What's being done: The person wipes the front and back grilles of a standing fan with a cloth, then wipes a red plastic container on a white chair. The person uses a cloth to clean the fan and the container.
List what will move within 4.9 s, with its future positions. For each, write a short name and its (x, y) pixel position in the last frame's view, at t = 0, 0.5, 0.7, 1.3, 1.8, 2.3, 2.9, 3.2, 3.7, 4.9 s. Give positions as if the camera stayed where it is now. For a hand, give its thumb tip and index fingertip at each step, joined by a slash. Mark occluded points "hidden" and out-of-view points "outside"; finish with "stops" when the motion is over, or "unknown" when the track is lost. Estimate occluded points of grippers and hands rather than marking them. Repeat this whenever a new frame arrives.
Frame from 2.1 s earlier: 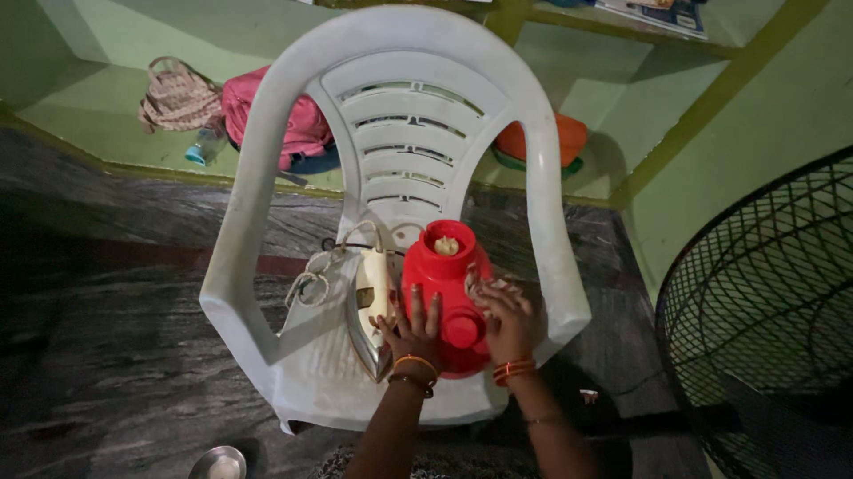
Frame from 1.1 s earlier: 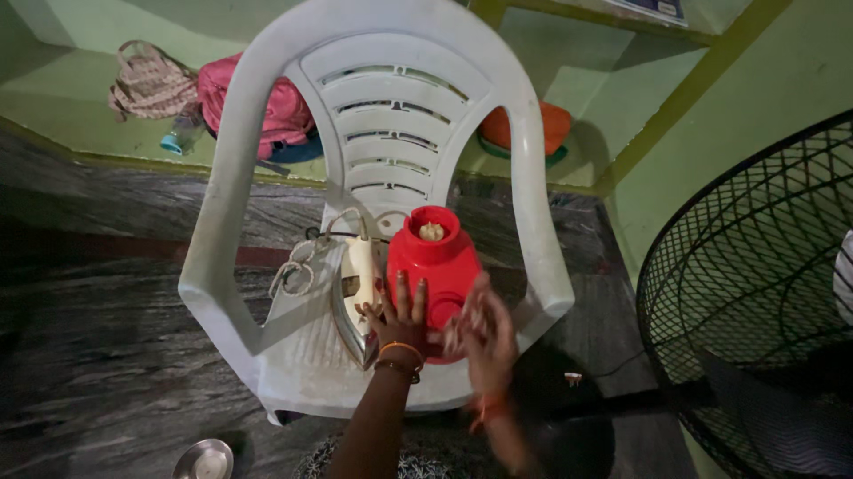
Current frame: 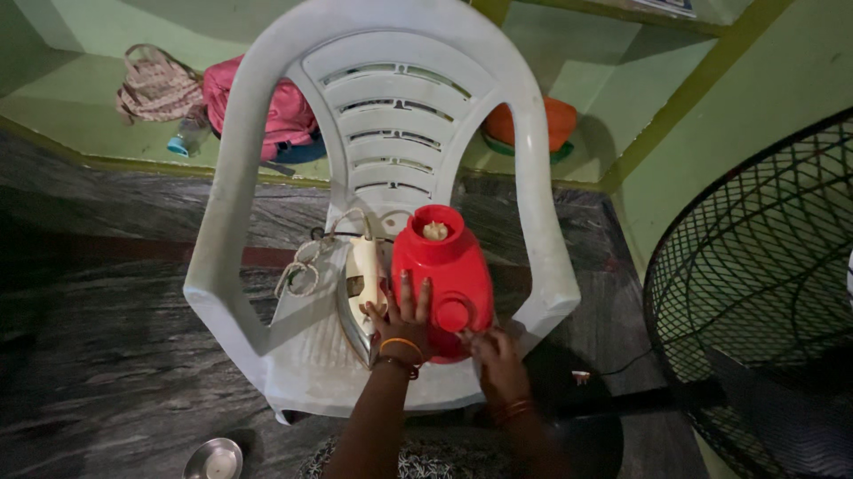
small patterned cloth: (488, 335) (468, 287) (472, 290) (487, 331) (457, 281) (491, 303) (441, 372) (472, 297) (417, 275) (462, 298)
left hand: (439, 343)/(425, 281) (434, 349)/(423, 279) (433, 348)/(422, 277) (433, 348)/(422, 279) (427, 338)/(421, 279) (430, 350)/(420, 280) (432, 340)/(424, 279) (431, 340)/(420, 280) (422, 331)/(412, 301) (415, 316)/(414, 287)
right hand: (480, 356)/(469, 338) (480, 304)/(475, 284) (479, 309)/(473, 293) (476, 333)/(484, 330) (471, 295)/(465, 281) (488, 313)/(494, 303) (459, 343)/(449, 346) (478, 289)/(483, 284) (403, 295)/(396, 275) (464, 337)/(449, 315)

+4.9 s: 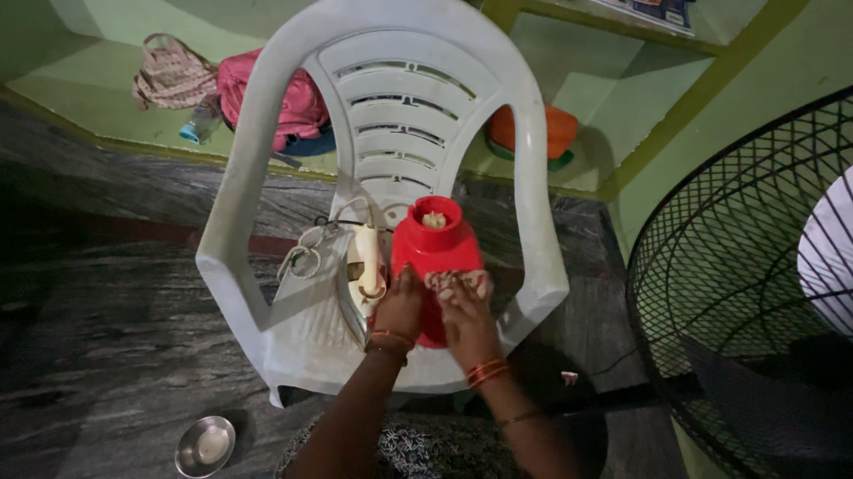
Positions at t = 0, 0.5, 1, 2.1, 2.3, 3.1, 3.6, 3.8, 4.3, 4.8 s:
small patterned cloth: (457, 282) (475, 323) (476, 273) (440, 260) (456, 253) (398, 208) (414, 238) (428, 249) (472, 240) (488, 292)
left hand: (412, 300)/(412, 272) (421, 297)/(414, 285) (418, 290)/(416, 286) (415, 291)/(413, 285) (418, 294)/(414, 289) (416, 290)/(411, 285) (419, 291)/(418, 288) (419, 296)/(416, 293) (418, 295)/(414, 292) (411, 293)/(406, 288)
right hand: (457, 318)/(444, 298) (468, 358)/(454, 338) (466, 301)/(452, 272) (440, 273)/(430, 258) (462, 258)/(456, 243) (389, 205)/(382, 204) (419, 267)/(407, 256) (441, 285)/(430, 265) (462, 243)/(469, 222) (487, 283)/(484, 277)

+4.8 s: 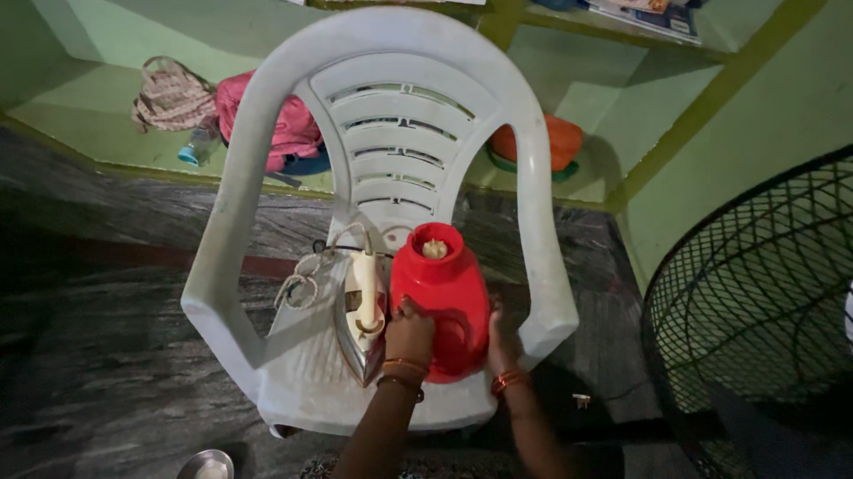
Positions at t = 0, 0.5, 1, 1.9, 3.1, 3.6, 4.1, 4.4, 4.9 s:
small patterned cloth: (498, 317) (481, 328) (380, 290) (473, 378) (762, 462) (538, 385) hidden hidden hidden
left hand: (419, 323)/(413, 318) (419, 323)/(416, 307) (403, 366)/(403, 363) (433, 378)/(440, 331) (669, 456)/(636, 365) (531, 375)/(533, 360) (437, 380)/(440, 334) (423, 388)/(435, 335) (422, 395)/(433, 338)
right hand: (496, 309)/(493, 301) (496, 305)/(483, 319) (389, 326)/(388, 299) (487, 389)/(482, 376) (744, 470)/(750, 452) (536, 437)/(545, 407) (462, 401)/(448, 354) (455, 404)/(446, 354) (457, 408)/(446, 358)

